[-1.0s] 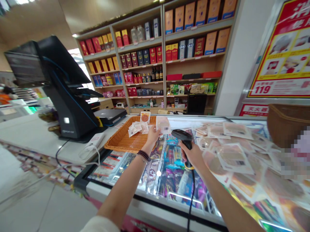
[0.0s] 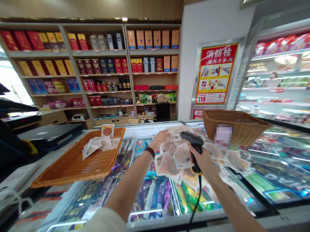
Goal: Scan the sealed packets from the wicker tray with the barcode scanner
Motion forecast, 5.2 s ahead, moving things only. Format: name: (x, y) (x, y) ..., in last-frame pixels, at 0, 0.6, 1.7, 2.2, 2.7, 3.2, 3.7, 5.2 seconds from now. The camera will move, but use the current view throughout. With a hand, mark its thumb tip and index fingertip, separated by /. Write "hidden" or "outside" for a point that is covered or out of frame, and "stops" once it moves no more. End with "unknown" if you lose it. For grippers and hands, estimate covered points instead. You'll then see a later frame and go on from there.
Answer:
black handheld barcode scanner: (193, 142) (146, 143) (145, 147) (147, 146) (144, 148) (143, 148) (158, 144) (136, 147)
sealed packet with round snack: hidden (92, 145) hidden (121, 135) (124, 135) (123, 135) (133, 136) hidden
left hand: (171, 134)/(171, 134) (104, 146)/(103, 142) unknown
right hand: (187, 145)/(191, 154) (139, 147)/(145, 153) (139, 152)/(145, 161) (141, 151)/(147, 159) (138, 153)/(144, 163) (137, 154)/(143, 164) (152, 148)/(156, 155) (129, 152)/(137, 158)

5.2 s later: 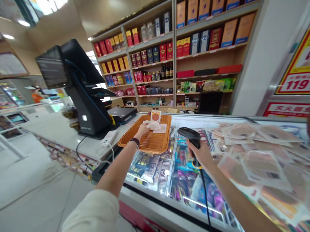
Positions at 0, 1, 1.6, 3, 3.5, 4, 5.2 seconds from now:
black handheld barcode scanner: (191, 137) (198, 139) (208, 138) (203, 141) (240, 142) (280, 152) (197, 138)
sealed packet with round snack: (152, 126) (155, 129) (176, 124) (178, 127) (195, 126) (246, 127) hidden
left hand: (151, 129)/(151, 125) (155, 135)/(152, 127) (178, 130)/(177, 125) (182, 136)/(180, 128) (201, 133)/(193, 124) (247, 123)/(237, 118) (160, 131)/(157, 127)
right hand: (185, 139)/(191, 147) (192, 142)/(196, 151) (200, 141)/(205, 151) (199, 146)/(204, 154) (233, 146)/(238, 157) (268, 155)/(275, 169) (191, 142)/(196, 151)

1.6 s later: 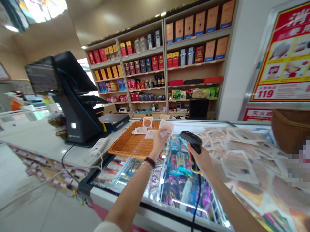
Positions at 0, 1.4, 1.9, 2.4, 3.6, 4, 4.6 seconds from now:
black handheld barcode scanner: (192, 141) (188, 144) (217, 143) (247, 150) (184, 141) (184, 142) (193, 140)
sealed packet with round snack: (166, 129) (168, 132) (184, 131) (225, 130) hidden hidden hidden
sealed packet with round snack: (150, 134) (150, 134) (150, 134) (150, 134) (150, 134) (157, 134) (173, 134)
left hand: (168, 135)/(166, 131) (171, 140)/(169, 133) (189, 137)/(181, 129) (225, 127)/(217, 122) (152, 136)/(149, 133) unknown
right hand: (186, 144)/(191, 153) (185, 148)/(190, 156) (211, 147)/(217, 157) (238, 153)/(244, 165) (178, 145)/(184, 154) (179, 145)/(184, 154) (186, 145)/(190, 153)

